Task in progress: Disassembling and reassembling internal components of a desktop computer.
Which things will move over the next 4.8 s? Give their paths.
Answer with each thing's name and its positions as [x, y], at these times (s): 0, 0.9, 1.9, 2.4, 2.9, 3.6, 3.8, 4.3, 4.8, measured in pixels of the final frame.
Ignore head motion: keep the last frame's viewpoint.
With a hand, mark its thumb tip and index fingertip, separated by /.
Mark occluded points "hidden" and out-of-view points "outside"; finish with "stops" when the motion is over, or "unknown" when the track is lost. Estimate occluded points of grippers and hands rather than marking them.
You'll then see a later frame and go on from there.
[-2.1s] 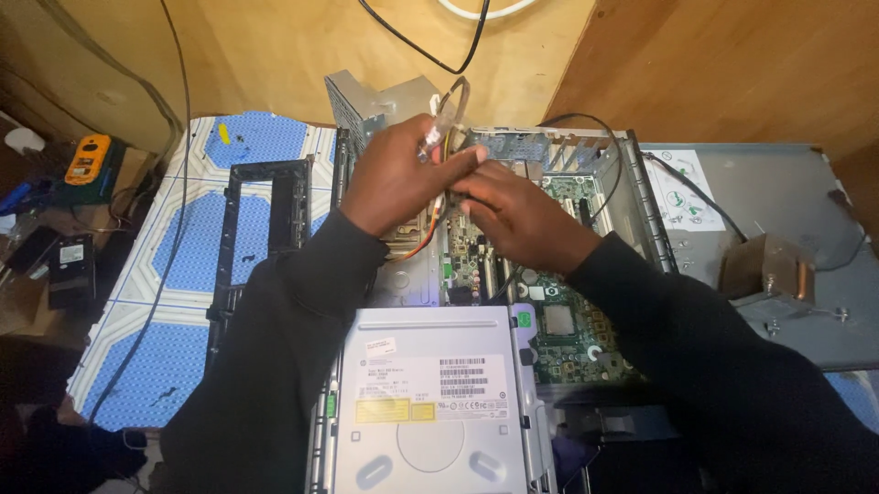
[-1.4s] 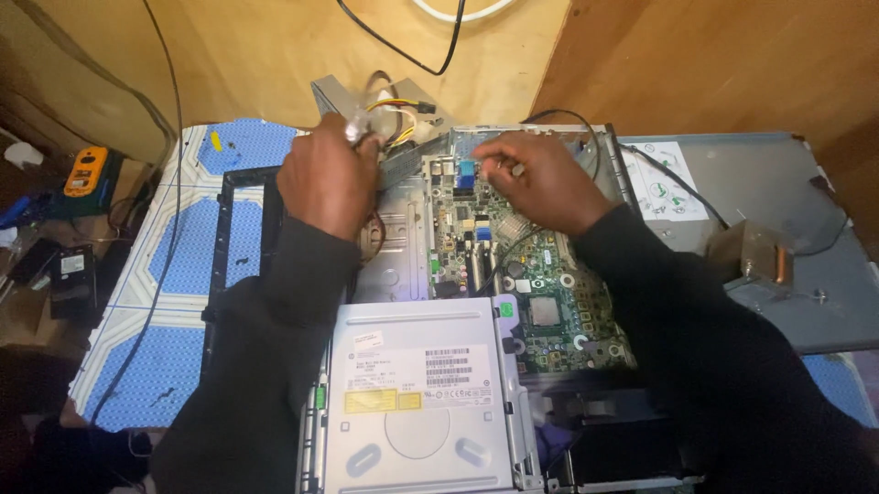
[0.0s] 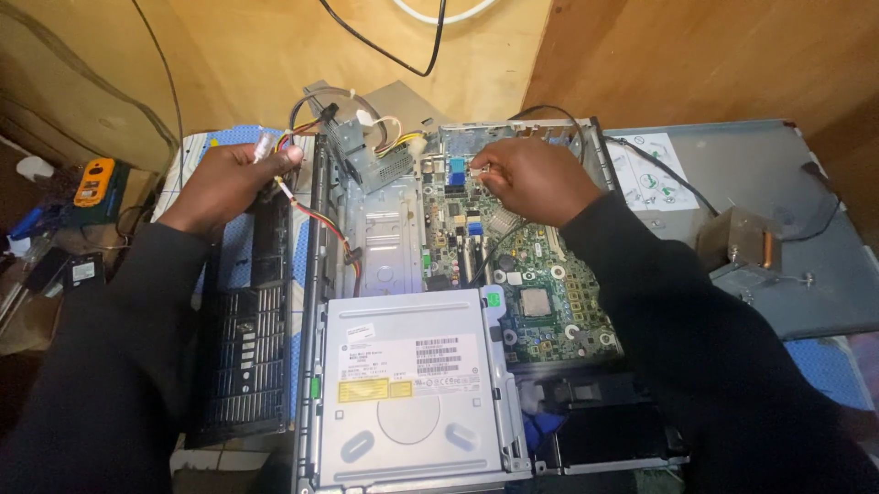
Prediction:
clear-handled screwdriver: [262, 148] [453, 226] [306, 153] [280, 184] [239, 134] [240, 92] [154, 84] [186, 209] [233, 256]
red, orange and yellow wire bundle: [319, 217] hidden [308, 227] [316, 236] [309, 200] [326, 163] [281, 179] [272, 236] [288, 245]
brown power supply cable with white plug: [330, 92] [463, 138] [316, 88] [284, 105] [290, 118] [326, 107] [359, 118] [365, 192] [450, 163]
left hand: [294, 157]/[294, 178] [440, 228]/[451, 213] [278, 170]/[268, 164] [252, 204]/[262, 182] [253, 155]/[276, 172] [261, 105]/[280, 106] [185, 104]/[205, 112] [176, 224]/[190, 207] [205, 252]/[233, 230]
right hand: [481, 178]/[479, 166] [481, 266]/[478, 259] [462, 245]/[437, 216] [458, 248]/[444, 232] [459, 250]/[444, 235] [456, 251]/[445, 237] stops

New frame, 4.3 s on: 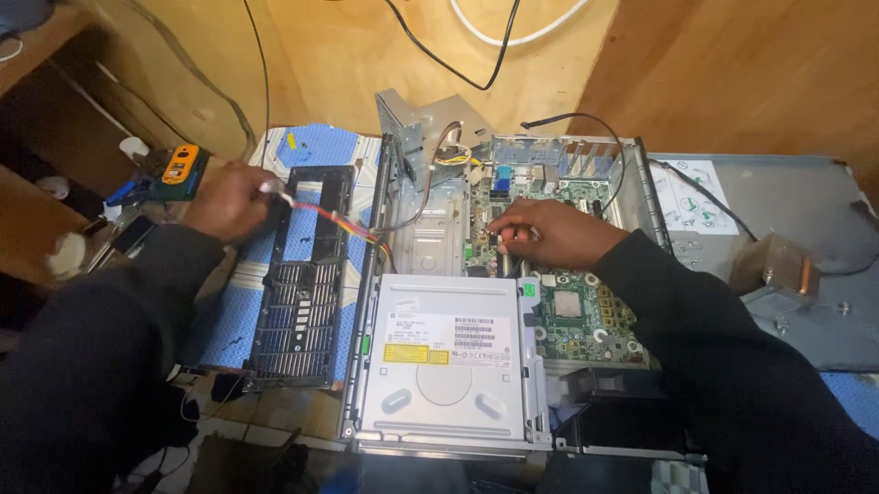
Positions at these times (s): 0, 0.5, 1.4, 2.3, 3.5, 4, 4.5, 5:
clear-handled screwdriver: [271, 187] [303, 232] [298, 158] [345, 98] hidden [380, 141] [428, 189] [455, 293]
red, orange and yellow wire bundle: [336, 220] [351, 229] [410, 176] [403, 170] [425, 177] [412, 179] [416, 167] [416, 167]
brown power supply cable with white plug: [429, 185] [509, 167] [507, 129] [332, 95] [341, 112] [432, 67] stops
black plastic front bezel: [305, 274] [305, 274] [308, 275] [329, 266] [332, 268] [321, 275] [318, 239] [318, 239]
black SATA data cable: [622, 162] [622, 162] [622, 162] [622, 162] [622, 162] [622, 162] [588, 211] [623, 157]
left hand: [261, 199]/[274, 186] [282, 226]/[307, 209] [293, 164]/[311, 125] [374, 100]/[371, 99] [361, 128]/[346, 170] [403, 155]/[392, 159] [437, 199]/[438, 202] [433, 295]/[467, 254]
right hand: [503, 249]/[492, 234] [500, 244]/[495, 234] [523, 171]/[515, 136] [364, 95]/[360, 68] [421, 141]/[416, 119] [440, 130]/[434, 99] [553, 109]/[549, 99] [525, 249]/[526, 249]

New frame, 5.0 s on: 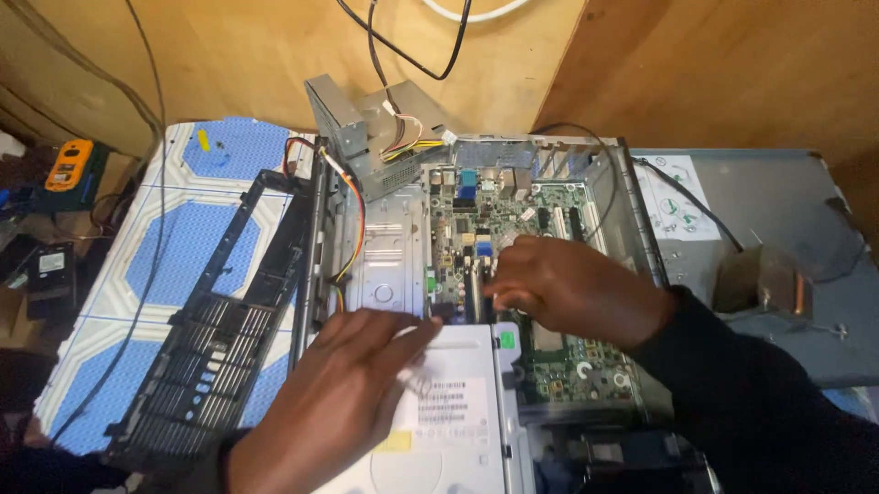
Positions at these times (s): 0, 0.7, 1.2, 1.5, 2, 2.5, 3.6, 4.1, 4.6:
clear-handled screwdriver: [416, 377] [415, 403] [411, 411] [410, 408] [411, 404] [401, 393] [436, 265] [459, 250] [452, 256]
black SATA data cable: [613, 185] [613, 185] [613, 185] [613, 185] [588, 170] [507, 228] [573, 174] stops
left hand: [388, 379]/[429, 324] [424, 384]/[426, 339] [415, 386]/[422, 339] [414, 394]/[424, 343] [405, 391]/[426, 334] [398, 385]/[425, 334] [454, 293]/[469, 264] [447, 272]/[450, 264] [442, 273]/[441, 265]
right hand: [499, 304]/[499, 300] [480, 326]/[471, 310] [473, 333]/[476, 325] [474, 336]/[483, 326] [493, 247]/[491, 254] [508, 211]/[505, 214] [441, 292]/[432, 251] [461, 264]/[456, 241] [458, 270]/[467, 254]

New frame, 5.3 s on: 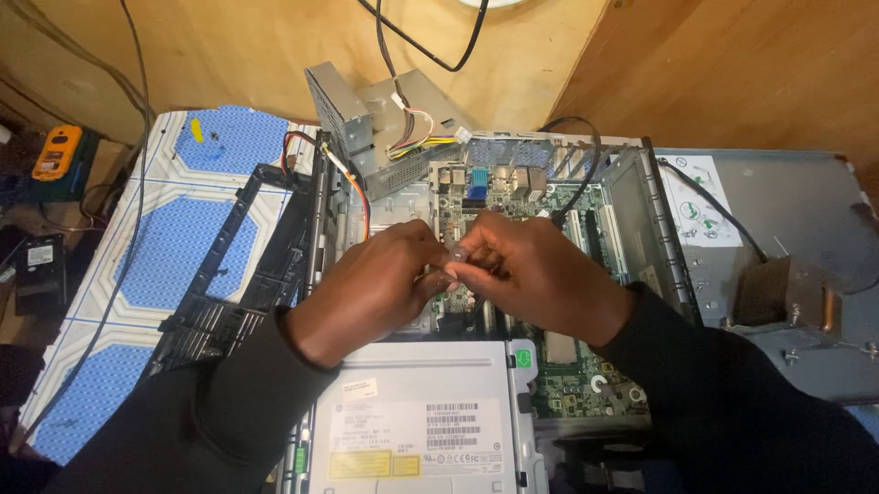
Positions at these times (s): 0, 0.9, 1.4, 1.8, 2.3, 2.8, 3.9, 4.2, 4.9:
clear-handled screwdriver: [456, 258] [454, 264] [444, 267] [452, 273] [461, 269] [458, 266] [411, 207] [409, 208] [379, 191]
left hand: [450, 286]/[450, 269] [444, 287]/[440, 273] [457, 284]/[430, 278] [464, 297]/[447, 263] [473, 287]/[461, 260] [467, 288]/[455, 253] [441, 211]/[406, 228] [437, 213]/[401, 231] [409, 187]/[379, 215]
right hand: [455, 275]/[473, 263] [435, 281]/[472, 265] [441, 293]/[447, 271] [474, 292]/[443, 267] [457, 278]/[450, 268] [458, 274]/[444, 259] [451, 302]/[458, 289] [457, 294]/[461, 293] [457, 300]/[454, 286]

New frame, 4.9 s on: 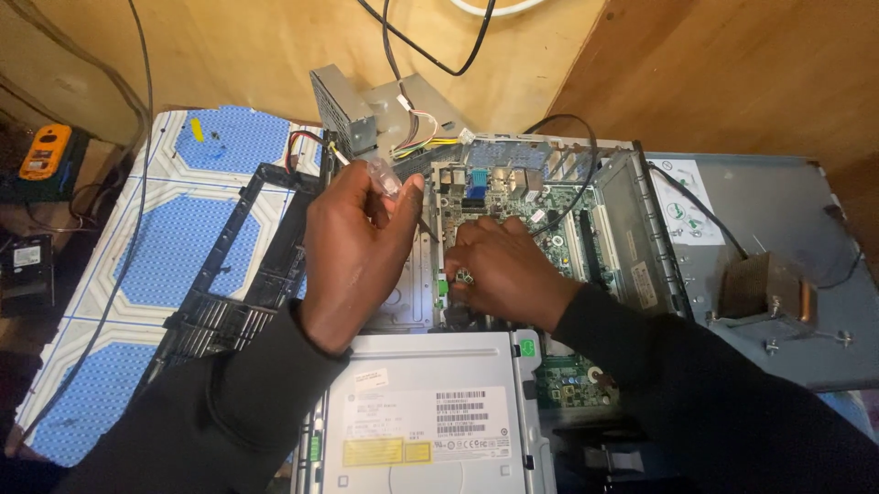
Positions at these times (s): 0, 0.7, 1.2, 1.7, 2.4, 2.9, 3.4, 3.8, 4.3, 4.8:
clear-handled screwdriver: [390, 185] [395, 188] [398, 189] [398, 188] [400, 190] [401, 190] [403, 192] [401, 195] [427, 214] [437, 236]
left hand: [419, 182]/[389, 209] [424, 188]/[396, 211] [427, 190]/[398, 213] [427, 188]/[402, 209] [428, 192]/[403, 210] [428, 194]/[403, 213] [430, 194]/[403, 213] [430, 196]/[402, 213] [451, 221]/[430, 234] [455, 258]/[469, 245]
right hand: [459, 295]/[457, 281] [458, 296]/[464, 288] [457, 293]/[464, 286] [457, 296]/[461, 286] [456, 295]/[461, 288] [456, 295]/[461, 288] [455, 298]/[459, 289] [544, 203]/[543, 193] [665, 230]/[662, 234] [599, 220]/[589, 196]

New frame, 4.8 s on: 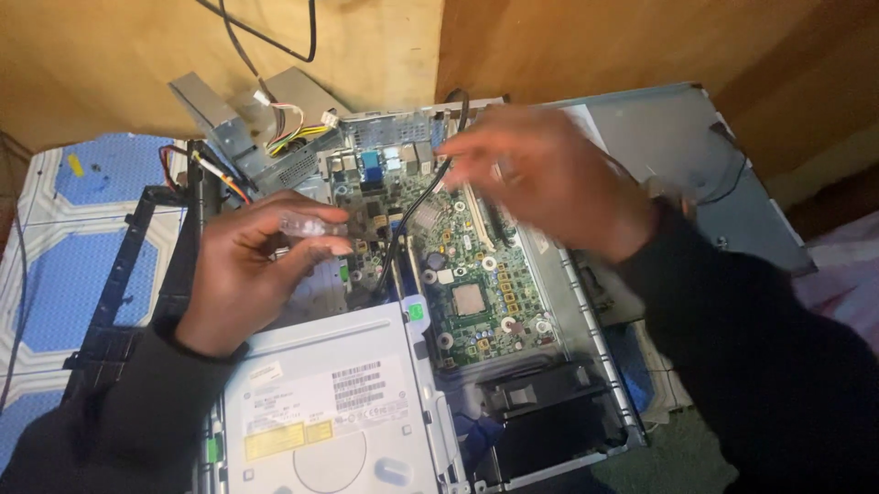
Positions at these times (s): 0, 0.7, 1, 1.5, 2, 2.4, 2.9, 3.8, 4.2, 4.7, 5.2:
clear-handled screwdriver: [305, 226] [458, 171] [532, 207] [540, 227] [544, 280] [554, 300] [559, 304] [561, 316] [571, 310] [556, 315] [557, 333]
left hand: [331, 245]/[341, 229] [370, 290]/[363, 276] [372, 304]/[377, 285] [376, 313]/[385, 293] [380, 323]/[390, 309] [380, 327]/[387, 303] [388, 332]/[387, 308] [386, 331]/[389, 307] [385, 328]/[390, 302] stops
right hand: [457, 179]/[447, 157] [443, 196]/[444, 177] [524, 228]/[515, 205] [536, 242]/[530, 224] [541, 292]/[536, 290] [552, 307]/[546, 304] [568, 315]/[559, 311] [576, 340]/[561, 308] [577, 319]/[586, 320] [568, 340]/[562, 320] [603, 360]/[562, 346]

